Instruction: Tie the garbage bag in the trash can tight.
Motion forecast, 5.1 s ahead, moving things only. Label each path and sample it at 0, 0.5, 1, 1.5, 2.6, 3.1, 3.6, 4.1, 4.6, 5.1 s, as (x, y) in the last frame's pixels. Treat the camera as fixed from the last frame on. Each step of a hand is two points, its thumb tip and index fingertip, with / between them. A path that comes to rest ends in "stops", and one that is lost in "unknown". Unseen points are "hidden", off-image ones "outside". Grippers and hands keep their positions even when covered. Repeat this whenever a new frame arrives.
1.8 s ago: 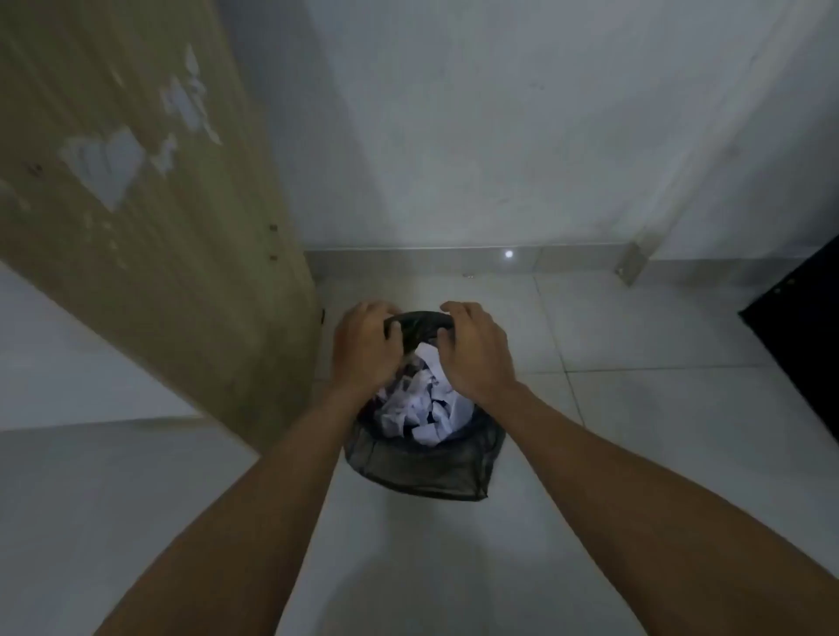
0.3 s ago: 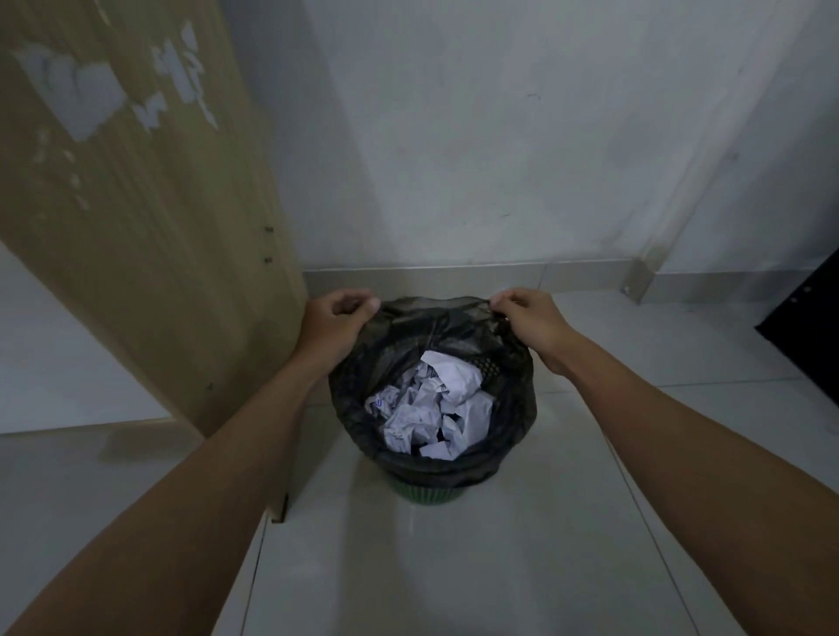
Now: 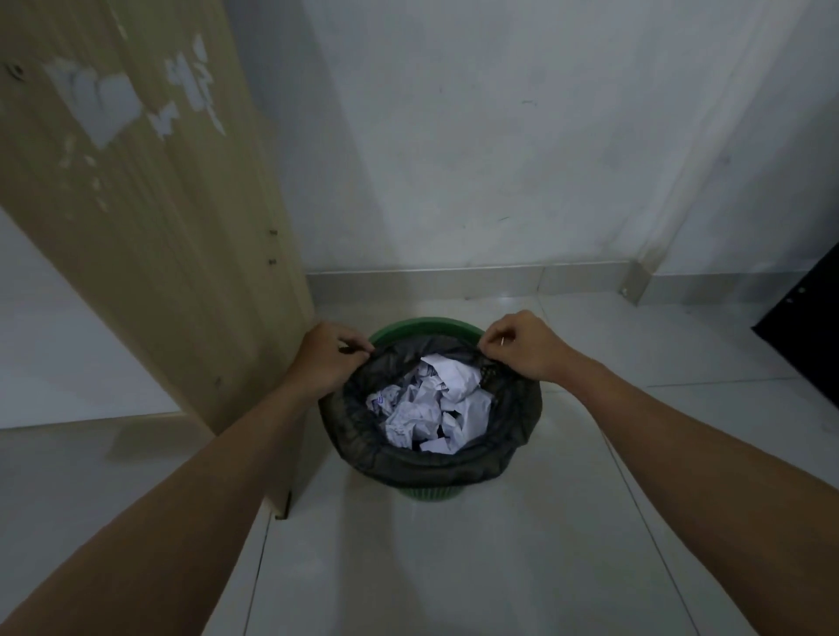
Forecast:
black garbage bag with crumpled paper: (430, 409) (443, 416) (440, 415) (426, 423) (424, 418) (408, 412) (417, 416) (430, 402) stops
left hand: (365, 357)/(371, 353) (441, 355)/(446, 339) (446, 347)/(453, 345) (443, 391)/(436, 396) (403, 370)/(398, 362) (344, 383)/(345, 388) (392, 356)/(383, 369) (385, 353)/(397, 344) (406, 347)/(413, 344) (423, 335)/(428, 324)
right hand: (485, 350)/(482, 353) (523, 389)/(517, 404) (471, 359)/(478, 357) (457, 358)/(453, 364) (457, 389)/(453, 381) (460, 372)/(455, 364) (456, 376)/(455, 368) (473, 341)/(471, 347) (455, 311)/(450, 309) (466, 289)/(456, 296)

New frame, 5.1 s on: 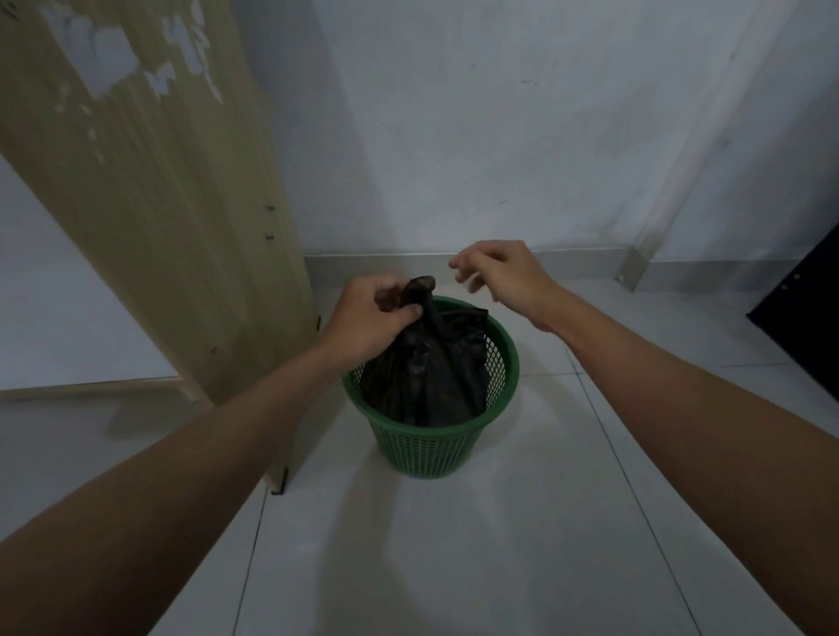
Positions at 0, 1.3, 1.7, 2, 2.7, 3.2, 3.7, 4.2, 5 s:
left hand: (419, 309)/(425, 296) (380, 305)/(389, 302) (378, 285)/(355, 275) (393, 318)/(382, 317) (365, 269)/(388, 292) (390, 327)/(392, 319) (372, 284)/(399, 302) (432, 314)/(423, 330) (371, 294)/(390, 315)
right hand: (463, 264)/(453, 272) (477, 295)/(472, 296) (489, 274)/(496, 272) (484, 280)/(482, 284) (498, 274)/(514, 287) (511, 274)/(501, 271) (500, 280)/(493, 277) (452, 279)/(460, 284) (469, 301)/(467, 300)

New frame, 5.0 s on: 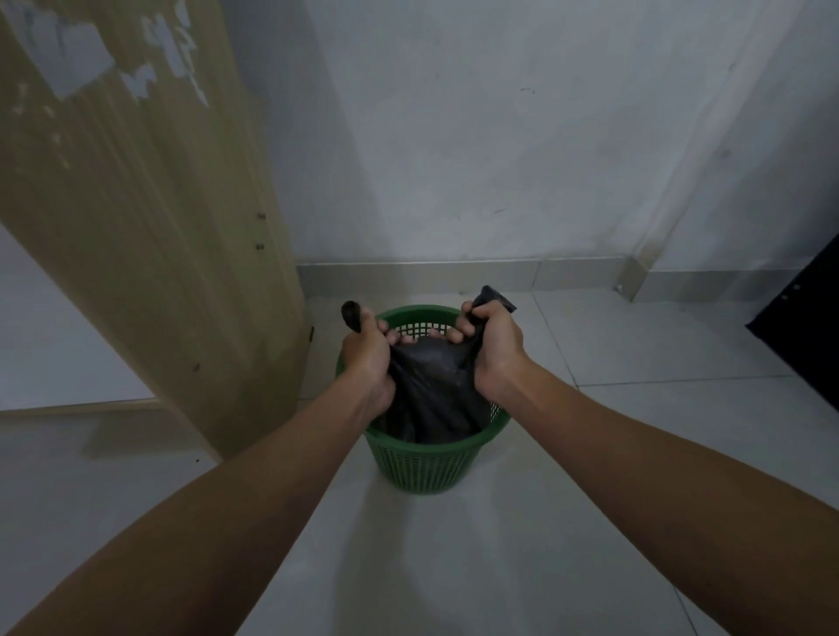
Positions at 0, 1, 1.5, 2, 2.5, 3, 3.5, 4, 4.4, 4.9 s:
left hand: (366, 306)/(386, 328) (429, 286)/(442, 317) (411, 288)/(434, 295) (428, 311)/(443, 329) (399, 307)/(409, 326) (375, 335)/(374, 341) (413, 310)/(400, 331) (434, 314)/(421, 325) (444, 332)/(437, 312) (431, 322)/(436, 313)
right hand: (468, 314)/(466, 313) (440, 304)/(426, 312) (438, 291)/(435, 307) (430, 298)/(445, 301) (444, 324)/(450, 341) (482, 367)/(492, 372) (475, 327)/(482, 338) (448, 321)/(447, 327) (448, 330)/(442, 326) (447, 315)/(443, 323)

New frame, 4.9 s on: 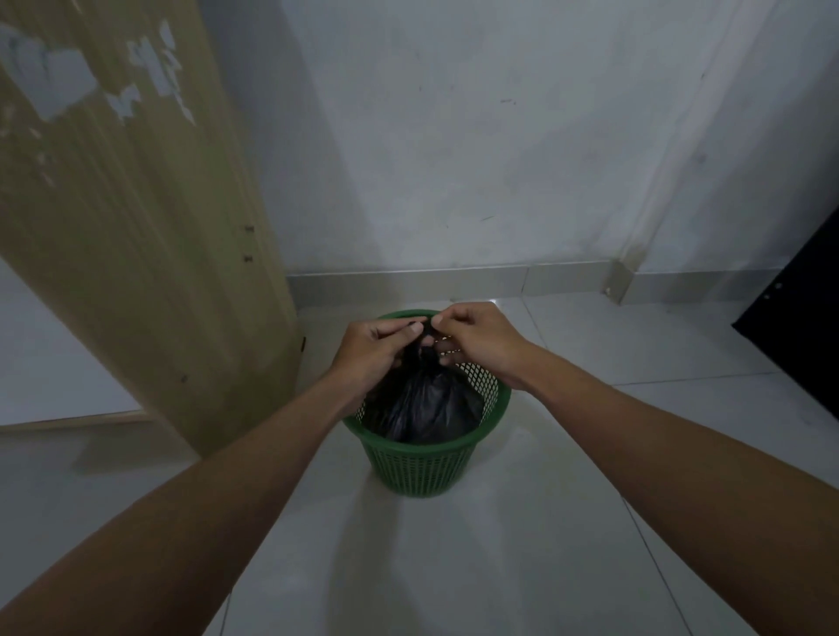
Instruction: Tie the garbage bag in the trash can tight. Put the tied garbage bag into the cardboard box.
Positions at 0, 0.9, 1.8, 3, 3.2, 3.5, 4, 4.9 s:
black garbage bag with crumpled paper: (425, 397) (429, 401) (422, 396) (419, 399) (423, 378) (445, 213) hidden hidden
left hand: (417, 328)/(422, 319) (417, 346)/(412, 353) (407, 337)/(409, 338) (382, 334)/(389, 332) (386, 296)/(387, 305) (407, 135)/(382, 200) unknown
right hand: (433, 321)/(429, 329) (433, 342)/(431, 329) (433, 359)/(443, 365) (439, 363)/(413, 351) (442, 325)/(422, 316) (456, 154)/(436, 150) unknown

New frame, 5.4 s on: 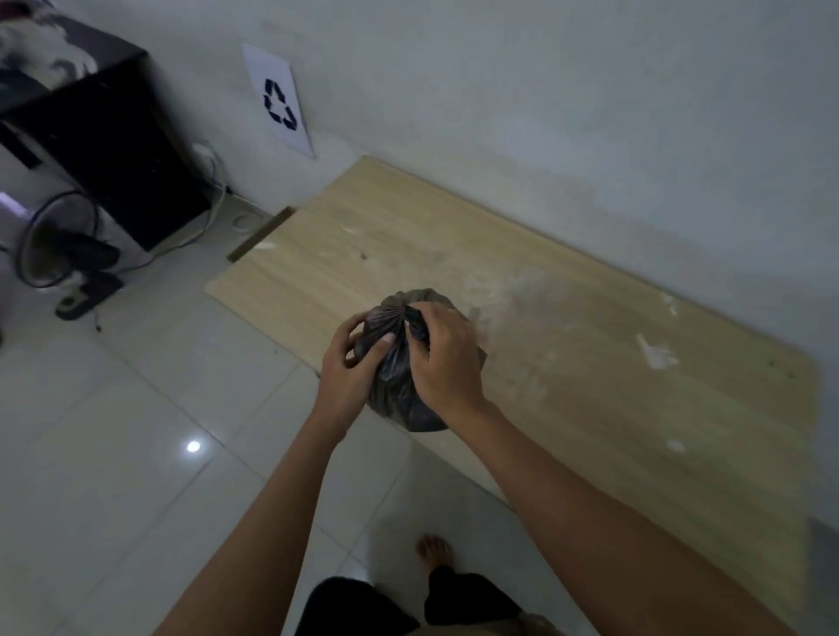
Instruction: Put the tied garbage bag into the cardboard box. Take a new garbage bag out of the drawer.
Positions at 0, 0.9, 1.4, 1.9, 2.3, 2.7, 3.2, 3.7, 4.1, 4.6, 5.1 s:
black garbage bag with crumpled paper: (409, 362) (202, 169) (201, 149) (257, 210) (286, 254) (293, 265) (290, 267) (290, 267) (290, 267) (290, 267) hidden
left hand: (389, 335)/(375, 311) (199, 154)/(205, 146) (202, 137)/(212, 136) (259, 201)/(264, 198) (284, 247)/(288, 239) (287, 262)/(293, 255) (262, 231)/(270, 230) (203, 174)/(218, 171) (190, 194)/(210, 185) (287, 337)/(316, 326) (488, 470)/(515, 466)
right hand: (410, 320)/(409, 313) (216, 149)/(224, 147) (212, 129)/(223, 134) (264, 200)/(270, 204) (291, 246)/(294, 245) (292, 259)/(297, 258) (274, 233)/(284, 233) (215, 175)/(237, 174) (197, 197)/(227, 198) (294, 353)/(327, 351) (498, 502)/(531, 502)

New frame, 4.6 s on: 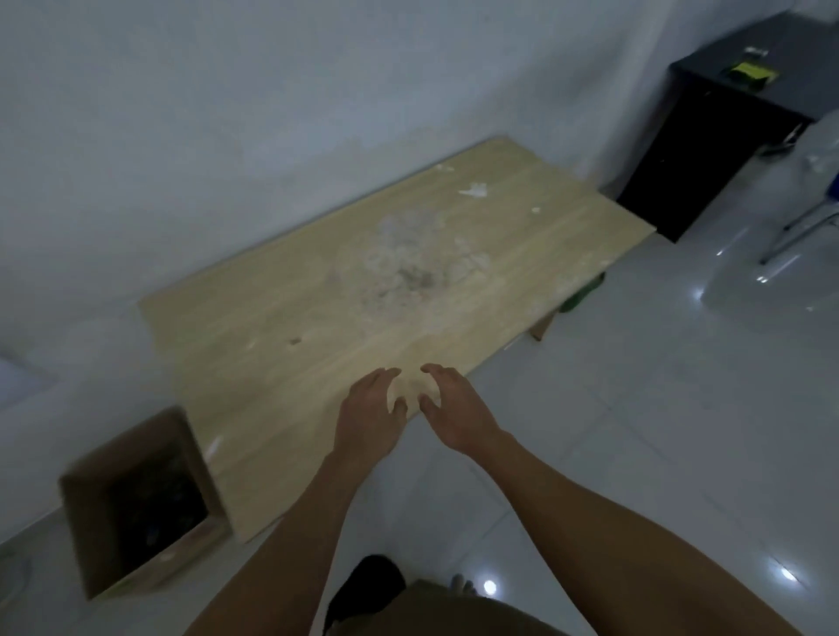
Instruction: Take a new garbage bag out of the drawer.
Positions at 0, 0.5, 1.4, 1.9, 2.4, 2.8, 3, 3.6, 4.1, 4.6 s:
white desk drawer: hidden hidden hidden hidden hidden hidden hidden (563, 282) (585, 287) (592, 289)
left hand: (399, 400)/(396, 371) (548, 287)/(547, 273) (613, 253)/(603, 245) (619, 294)/(609, 288) (582, 283)/(577, 284) (573, 279)/(571, 279) (573, 275)/(568, 276) (578, 278)/(574, 278) (599, 292)/(596, 293) (608, 306)/(607, 307)
right hand: (422, 394)/(426, 368) (566, 292)/(566, 277) (618, 260)/(600, 251) (607, 274)/(594, 258) (598, 270)/(582, 249) stops

